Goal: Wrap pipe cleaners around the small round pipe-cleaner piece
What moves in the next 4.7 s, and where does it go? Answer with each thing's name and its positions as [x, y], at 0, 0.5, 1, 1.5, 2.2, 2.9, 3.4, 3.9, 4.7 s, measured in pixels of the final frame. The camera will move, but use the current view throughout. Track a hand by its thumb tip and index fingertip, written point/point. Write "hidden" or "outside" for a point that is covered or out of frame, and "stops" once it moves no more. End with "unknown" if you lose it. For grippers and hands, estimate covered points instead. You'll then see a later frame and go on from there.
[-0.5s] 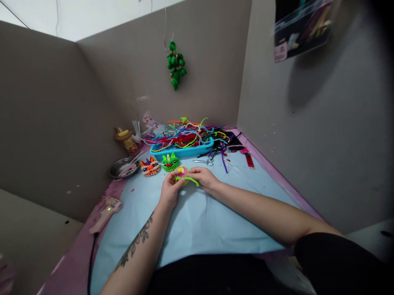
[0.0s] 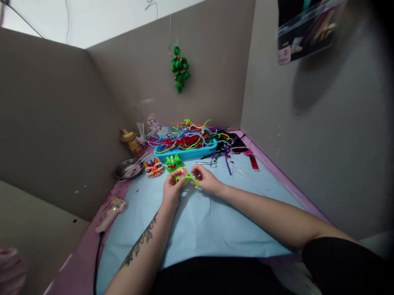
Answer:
lime green pipe cleaner: [193, 179] [199, 167] [198, 168] [195, 168] [194, 170] [195, 170] [194, 165] [198, 167] [194, 168]
right hand: [190, 183]/[189, 174] [197, 166]/[197, 165] [189, 174]/[192, 175] [190, 173]/[193, 178] [188, 175]/[187, 176] [191, 172]/[198, 177] [194, 171]/[194, 169] [193, 172]/[195, 173] [192, 172]/[193, 169]

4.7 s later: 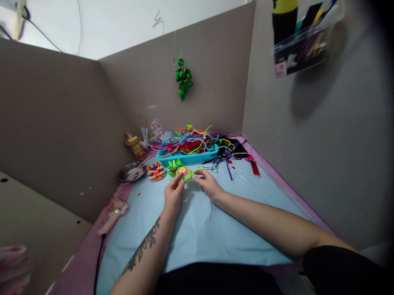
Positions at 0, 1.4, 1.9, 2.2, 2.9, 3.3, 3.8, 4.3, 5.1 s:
round pink, yellow and green pipe-cleaner piece: [184, 174] [188, 176] [187, 179] [187, 180] [191, 179] [186, 177] [187, 178] [187, 176] [184, 177]
lime green pipe cleaner: [196, 172] [189, 180] [186, 181] [185, 182] [192, 185] [192, 180] [193, 179] [194, 181] [193, 182]
left hand: [184, 181]/[182, 173] [189, 184]/[188, 176] [190, 186]/[187, 178] [191, 186]/[187, 179] [191, 185]/[190, 177] [189, 183]/[186, 177] [187, 182]/[183, 175] [190, 183]/[186, 175] [189, 183]/[186, 177]
right hand: [194, 176]/[195, 173] [192, 183]/[191, 182] [192, 185]/[191, 182] [191, 184]/[192, 183] [195, 182]/[193, 182] [195, 179]/[193, 180] [192, 179]/[192, 181] stops

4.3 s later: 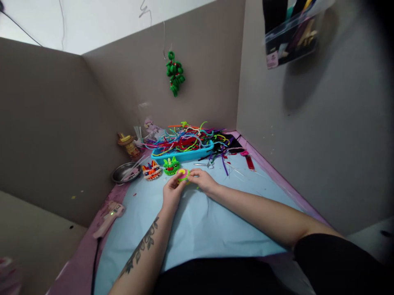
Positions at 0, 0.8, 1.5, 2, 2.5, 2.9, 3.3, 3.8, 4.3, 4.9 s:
right hand: [187, 177]/[189, 179] [187, 178]/[187, 180] [191, 179]/[194, 181] [190, 178]/[191, 180] [188, 182]/[187, 181] [191, 179]/[192, 180] [190, 181]/[191, 182] [187, 185]/[188, 184] [184, 188]/[186, 180] [189, 181]/[189, 183]

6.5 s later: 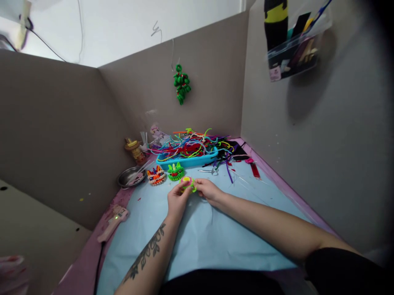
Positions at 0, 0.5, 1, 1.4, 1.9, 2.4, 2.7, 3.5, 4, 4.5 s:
round pink, yellow and green pipe-cleaner piece: [188, 183] [184, 182] [186, 182] [187, 183] [184, 183] [184, 179] [189, 181] [189, 180] [188, 186] [192, 174]
lime green pipe cleaner: [193, 187] [191, 186] [192, 188] [193, 188] [189, 184] [196, 177] [195, 178] [196, 178] [196, 183] [200, 173]
left hand: [191, 188]/[188, 181] [188, 186]/[185, 180] [190, 187]/[187, 181] [190, 188]/[188, 182] [185, 185]/[184, 180] [185, 186]/[183, 178] [187, 189]/[188, 181] [181, 184]/[181, 181] [176, 183]/[178, 176] [179, 182]/[177, 179]
right hand: [191, 184]/[194, 187] [193, 184]/[194, 186] [192, 183]/[194, 187] [191, 183]/[193, 188] [193, 181]/[198, 186] [192, 180]/[194, 178] [195, 180]/[194, 183] [196, 183]/[196, 183] [195, 188]/[193, 187] [197, 178]/[197, 178]

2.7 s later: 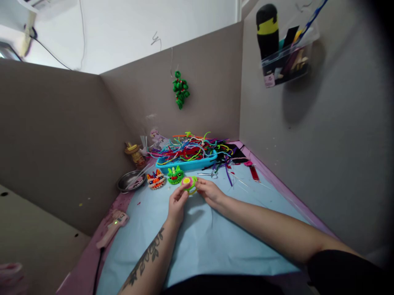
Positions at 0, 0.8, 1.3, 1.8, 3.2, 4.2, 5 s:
lime green pipe cleaner: [195, 182] [196, 182] [195, 187] [199, 176] [193, 188] [194, 192] [191, 186]
left hand: [187, 192]/[188, 184] [181, 187]/[181, 185] [176, 186]/[177, 180] [179, 186]/[177, 182] [186, 189]/[180, 181] [192, 193]/[193, 186] [188, 190]/[185, 183]
right hand: [195, 183]/[194, 186] [196, 186]/[196, 187] [195, 192]/[193, 190] [197, 181]/[197, 182] [198, 187]/[194, 187] stops

